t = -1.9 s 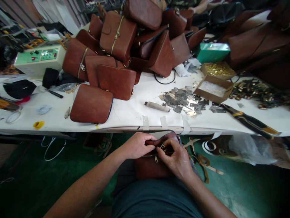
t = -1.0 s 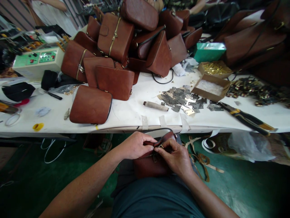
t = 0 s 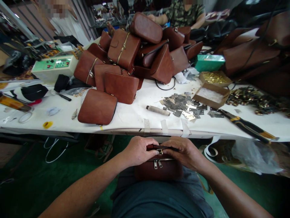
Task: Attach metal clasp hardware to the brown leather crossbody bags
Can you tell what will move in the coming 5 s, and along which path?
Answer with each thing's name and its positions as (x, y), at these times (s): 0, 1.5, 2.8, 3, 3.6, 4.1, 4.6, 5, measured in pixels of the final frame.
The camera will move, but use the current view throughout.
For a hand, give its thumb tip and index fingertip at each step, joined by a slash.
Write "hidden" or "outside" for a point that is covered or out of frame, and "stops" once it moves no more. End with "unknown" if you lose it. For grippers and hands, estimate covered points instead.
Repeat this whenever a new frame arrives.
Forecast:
brown leather crossbody bag: (159, 165) (154, 162) (146, 146) (151, 143) stops
gold metal clasp: (160, 151) (157, 142) hidden hidden hidden hidden hidden hidden
left hand: (157, 152)/(159, 148) (156, 144)/(157, 142) (161, 170)/(167, 165) (164, 148)/(166, 146) (157, 142)/(160, 138) (156, 146)/(162, 134) (154, 145)/(160, 133) (154, 146)/(159, 134)
right hand: (164, 150)/(159, 148) (159, 143)/(159, 146) (163, 143)/(164, 143) (170, 137)/(168, 138) (168, 133)/(168, 136) (172, 131)/(171, 134) (177, 114)/(178, 114) (177, 114)/(178, 113)

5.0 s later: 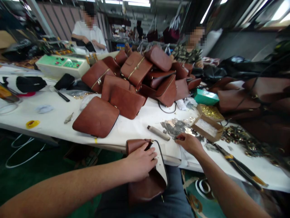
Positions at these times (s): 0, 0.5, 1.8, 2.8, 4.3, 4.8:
brown leather crossbody bag: (146, 172) (148, 171) (146, 170) (145, 169) (157, 187) (165, 179)
small metal backing plate: (175, 138) (174, 143) (158, 161) (156, 161) (157, 163) (156, 161)
hand tool with wrapped handle: (159, 133) (159, 133) (159, 133) (162, 150) (177, 159) (168, 151)
left hand: (151, 175)/(158, 162) (152, 177)/(159, 162) (151, 171)/(158, 162) (150, 168)/(155, 164) (160, 174)/(150, 173) (156, 172)/(154, 164)
right hand: (177, 141)/(177, 140) (175, 144)/(172, 140) (160, 138)/(159, 133) (155, 144)/(159, 153) (170, 168)/(171, 166) (167, 158)/(165, 158)

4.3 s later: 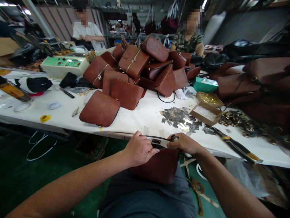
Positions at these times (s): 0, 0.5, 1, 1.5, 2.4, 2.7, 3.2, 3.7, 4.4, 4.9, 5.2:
brown leather crossbody bag: (156, 161) (163, 155) (165, 154) (162, 156) (165, 159) (165, 159) (166, 162) (168, 160) (156, 156) (164, 170) (163, 168)
small metal backing plate: (156, 142) (155, 142) (156, 145) (156, 141) (156, 142) hidden hidden hidden (153, 146) (164, 159) (164, 155)
hand tool with wrapped handle: (174, 139) (167, 134) (167, 116) (169, 123) (171, 135) (169, 138) (169, 139) (166, 141) (157, 121) stops
white tape strip: (201, 172) (201, 172) (201, 172) (201, 172) (201, 172) (201, 172) (201, 172) (201, 172) (201, 172) (207, 162) (209, 161)
left hand: (158, 149)/(150, 151) (155, 150)/(154, 145) (155, 146)/(154, 153) (156, 142)/(156, 148) (159, 145)/(156, 148) (159, 145)/(157, 148) (159, 145)/(157, 148) (161, 144)/(157, 148) (154, 149)/(150, 151) (163, 160)/(159, 160) (159, 154)/(162, 151)
right hand: (167, 145)/(168, 145) (165, 139)/(164, 139) (154, 117)/(158, 122) unknown

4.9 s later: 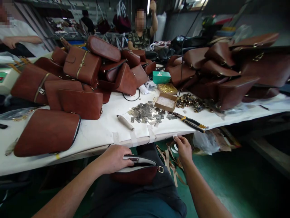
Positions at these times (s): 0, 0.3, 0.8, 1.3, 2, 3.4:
brown leather crossbody bag: (135, 171) (134, 169) (133, 169) (128, 169) (122, 171) (128, 169)
white tape strip: (175, 143) (176, 142) (178, 149) (131, 152) (126, 155) (139, 184)
left hand: (132, 162)/(129, 163) (128, 156)/(131, 153) (128, 155)/(137, 148) (126, 155)/(135, 150) (125, 160)/(131, 149) (132, 154)/(131, 156)
right hand: (176, 136)/(177, 137) (175, 138)/(176, 139) (175, 138)/(176, 138) (137, 152)/(142, 155) (131, 152)/(135, 155) (140, 172)/(141, 177)

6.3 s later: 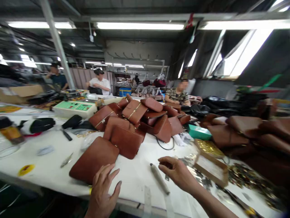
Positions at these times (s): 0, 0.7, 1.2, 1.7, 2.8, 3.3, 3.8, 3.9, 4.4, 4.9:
brown leather crossbody bag: (126, 142) (131, 140) (145, 214) outside outside outside outside outside outside outside
gold metal clasp: hidden hidden hidden hidden hidden hidden (262, 190) (266, 192) (191, 214) (161, 217)
left hand: (116, 179)/(118, 170) (92, 180)/(94, 167) outside/(110, 175) (138, 214)/(135, 206) outside/(152, 204) unknown
right hand: (159, 165)/(157, 162) (141, 134)/(144, 131) unknown

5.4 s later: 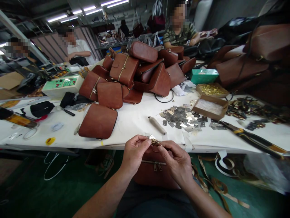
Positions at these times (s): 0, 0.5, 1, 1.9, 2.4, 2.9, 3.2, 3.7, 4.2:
brown leather crossbody bag: (156, 168) (156, 168) (156, 168) (156, 168) (156, 168) (156, 168) (156, 168) (156, 168) (155, 162)
gold metal clasp: (154, 141) (155, 143) (154, 145) (156, 162) (158, 165) (160, 164) (161, 164) (160, 168) (163, 154)
left hand: (152, 140)/(150, 141) (152, 142)/(150, 142) (151, 147)/(151, 146) (157, 158)/(157, 156) (156, 159)/(157, 161) (154, 169)/(156, 157) (159, 174)/(160, 171) (157, 176)/(158, 174) (152, 152)/(150, 140)
right hand: (159, 146)/(157, 146) (164, 145)/(157, 147) (158, 150)/(157, 150) (157, 166)/(158, 167) (158, 169)/(158, 171) (163, 168)/(163, 169) (163, 167)/(162, 168) (164, 173)/(163, 174) (163, 156)/(163, 158)

